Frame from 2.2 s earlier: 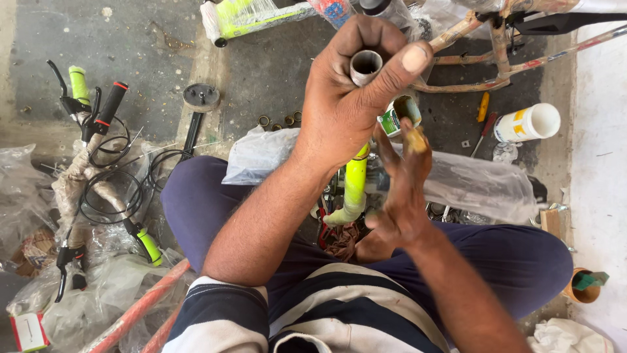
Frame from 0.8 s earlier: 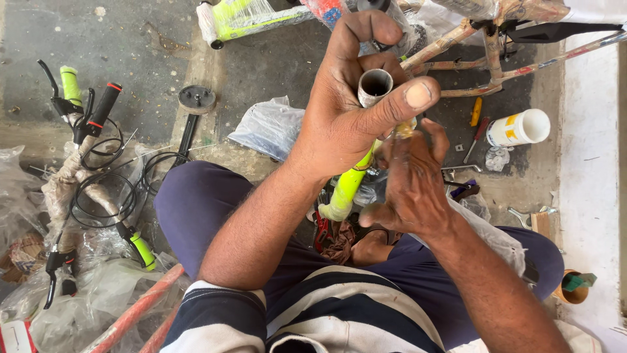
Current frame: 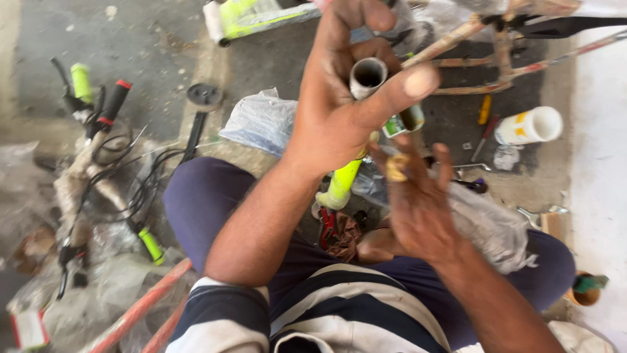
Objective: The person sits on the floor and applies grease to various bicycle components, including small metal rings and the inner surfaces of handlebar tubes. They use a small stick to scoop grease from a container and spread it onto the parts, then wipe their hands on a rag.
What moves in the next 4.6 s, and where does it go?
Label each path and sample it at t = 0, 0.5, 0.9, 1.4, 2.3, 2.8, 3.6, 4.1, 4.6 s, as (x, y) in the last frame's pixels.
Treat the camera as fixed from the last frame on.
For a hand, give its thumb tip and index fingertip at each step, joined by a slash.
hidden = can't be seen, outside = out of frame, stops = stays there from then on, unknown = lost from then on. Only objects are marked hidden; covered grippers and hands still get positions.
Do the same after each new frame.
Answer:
neon yellow bicycle fork with plastic-wrapped mudguard: (349, 167) (265, 120) (230, 105) (234, 136) (242, 132) (245, 133) (245, 131) (251, 133) (248, 137)
left hand: (421, 74)/(387, 17) (266, 36)/(239, 64) (214, 60)/(191, 92) (264, 176)/(244, 159) (272, 178)/(254, 160) (274, 173)/(253, 160) (271, 173)/(254, 158) (274, 177)/(258, 160) (269, 177)/(257, 160)
right hand: (369, 243)/(397, 145) (467, 211)/(540, 158) (459, 205)/(509, 154) (307, 226)/(284, 178) (295, 233)/(276, 165) (292, 237)/(276, 173) (289, 231)/(276, 156) (285, 236)/(270, 169) (285, 180)/(251, 168)

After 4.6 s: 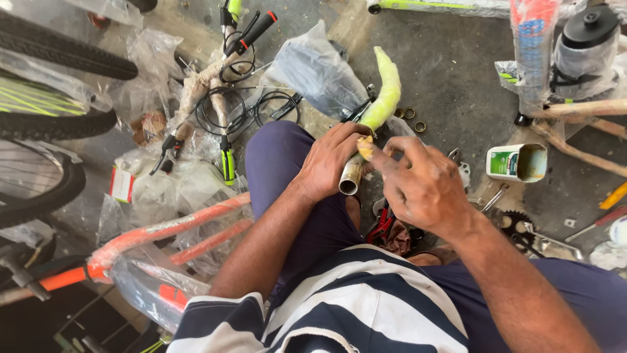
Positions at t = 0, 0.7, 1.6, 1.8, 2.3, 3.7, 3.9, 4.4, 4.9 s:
neon yellow bicycle fork with plastic-wrapped mudguard: (372, 118) (369, 120) (377, 120) (379, 115) (333, 91) (310, 52) (333, 71) (352, 106) (350, 108)
left hand: (371, 163)/(369, 142) (371, 169)/(368, 147) (376, 166)/(371, 148) (378, 168)/(370, 144) (326, 109)/(319, 106) (275, 38)/(266, 35) (323, 73)/(316, 60) (354, 148)/(358, 120) (356, 153)/(361, 126)
right hand: (387, 174)/(367, 149) (373, 222)/(385, 147) (374, 233)/(398, 159) (376, 231)/(403, 153) (476, 223)/(526, 149) (486, 197)/(553, 130) (468, 198)/(522, 130) (365, 204)/(396, 135) (377, 203)/(397, 134)

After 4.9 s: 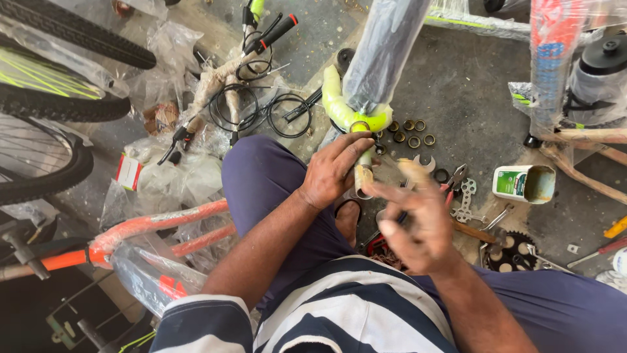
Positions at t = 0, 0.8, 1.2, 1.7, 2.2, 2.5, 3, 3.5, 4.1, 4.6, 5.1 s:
neon yellow bicycle fork with plastic-wrapped mudguard: (361, 120) (364, 121) (363, 121) (363, 120) (362, 121) (363, 121) (355, 110) (348, 104) (348, 107) (363, 106) (377, 54)
left hand: (363, 165)/(370, 138) (365, 163)/(374, 139) (373, 165)/(371, 138) (373, 163)/(371, 137) (372, 165)/(369, 138) (373, 160)/(371, 136) (347, 149)/(358, 131) (338, 140)/(338, 117) (343, 145)/(343, 123) (355, 134)/(357, 111) (379, 72)/(372, 56)
right hand: (380, 216)/(405, 149) (380, 208)/(380, 163) (396, 210)/(382, 188) (405, 225)/(377, 183) (397, 228)/(410, 161) (388, 246)/(409, 170) (422, 238)/(434, 158) (350, 203)/(372, 128) (369, 192)/(390, 130) (413, 220)/(451, 159) (493, 225)/(531, 185)

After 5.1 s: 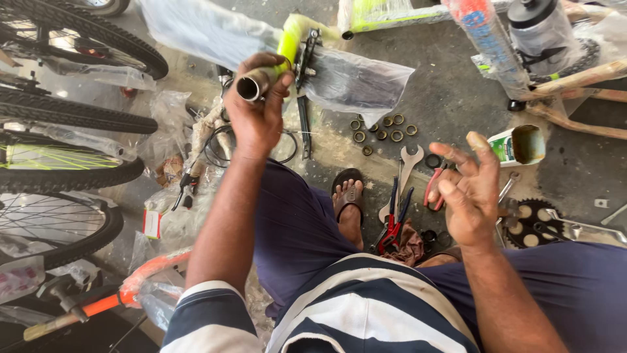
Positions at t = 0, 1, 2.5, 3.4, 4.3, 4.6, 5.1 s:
neon yellow bicycle fork with plastic-wrapped mudguard: (286, 57) (300, 98) (296, 106) (310, 99) (327, 111) (329, 109) (324, 108)
left hand: (293, 72)/(283, 60) (291, 126)/(291, 116) (318, 138)/(304, 130) (321, 135)/(313, 126) (348, 160)/(340, 137) (346, 154)/(339, 133) (336, 136)/(328, 126)
right hand: (448, 184)/(474, 136) (349, 196)/(365, 139) (527, 178)/(523, 171) (491, 180)/(503, 145) (347, 205)/(351, 144) (356, 194)/(367, 126) (334, 194)/(359, 113)

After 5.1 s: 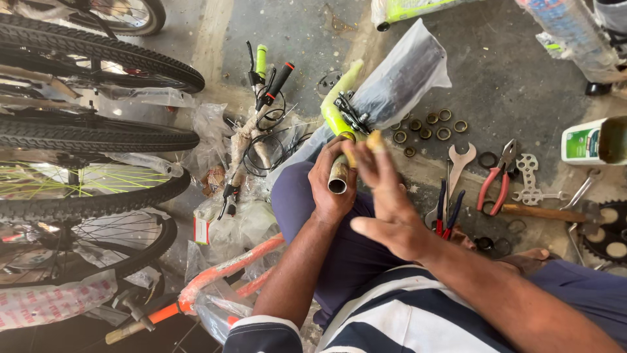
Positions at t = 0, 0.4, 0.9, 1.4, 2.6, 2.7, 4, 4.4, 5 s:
neon yellow bicycle fork with plastic-wrapped mudguard: (342, 126) (339, 126) (338, 126) (330, 124) (409, 134) (407, 130) (399, 126) (402, 125) (405, 130)
left hand: (357, 155)/(348, 145) (350, 152)/(345, 143) (348, 152)/(341, 141) (359, 158)/(352, 140) (432, 174)/(443, 161) (430, 172)/(443, 158) (426, 165)/(441, 145) (426, 166)/(441, 146) (432, 170)/(446, 150)
right hand: (354, 229)/(377, 141) (353, 227)/(374, 147) (350, 228)/(374, 149) (370, 227)/(391, 148) (470, 237)/(490, 186) (447, 244)/(495, 182) (467, 226)/(460, 204) (462, 252)/(486, 213) (432, 246)/(477, 179)

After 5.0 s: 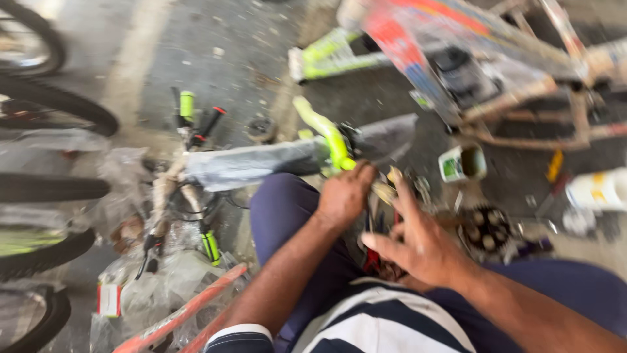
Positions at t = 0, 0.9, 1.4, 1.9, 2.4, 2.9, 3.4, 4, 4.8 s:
neon yellow bicycle fork with plastic-wrapped mudguard: (339, 153) (345, 158) (347, 156) (338, 152) (339, 150) (335, 147) (333, 149) (329, 147) (224, 140)
left hand: (364, 184)/(372, 166) (366, 190)/(377, 174) (367, 188)/(377, 173) (362, 185)/(374, 170) (363, 182)/(372, 168) (356, 179)/(367, 162) (356, 177)/(366, 159) (355, 175)/(363, 156) (219, 136)/(211, 130)
right hand: (379, 235)/(399, 179) (384, 236)/(410, 179) (501, 222)/(427, 195) (383, 244)/(409, 180) (471, 208)/(417, 188) (393, 254)/(430, 183) (377, 248)/(421, 187) (341, 262)/(375, 213) (441, 236)/(490, 193)

